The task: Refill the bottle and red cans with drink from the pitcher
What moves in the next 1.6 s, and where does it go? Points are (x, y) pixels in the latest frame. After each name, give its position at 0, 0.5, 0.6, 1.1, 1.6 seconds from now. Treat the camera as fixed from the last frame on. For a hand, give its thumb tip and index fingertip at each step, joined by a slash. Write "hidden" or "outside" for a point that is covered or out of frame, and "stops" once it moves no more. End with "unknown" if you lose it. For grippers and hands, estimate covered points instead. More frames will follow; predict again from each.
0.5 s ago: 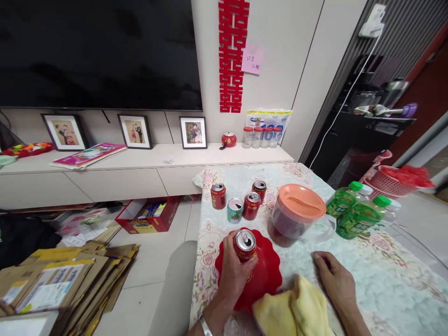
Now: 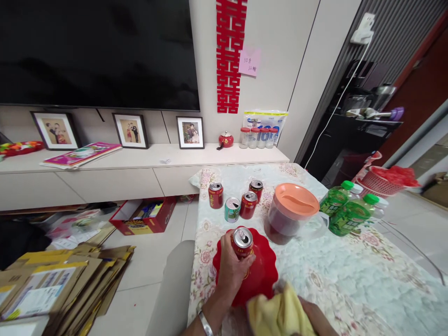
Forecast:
red drink can: (242, 243) (245, 239) (243, 235) stops
yellow cloth: (277, 302) (266, 310) (264, 312) (272, 299) (272, 299)

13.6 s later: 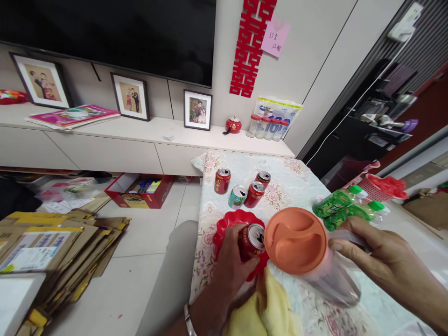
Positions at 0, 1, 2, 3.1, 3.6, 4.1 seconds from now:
clear pitcher with orange lid: (313, 256) (299, 248) (297, 251) stops
left hand: (256, 256)/(247, 229) (252, 253)/(242, 217) (251, 245)/(249, 223) stops
right hand: (328, 240)/(341, 250) (317, 241)/(324, 247) (311, 243)/(323, 248) (308, 242)/(330, 250) (306, 241)/(324, 249) (305, 237)/(326, 247)

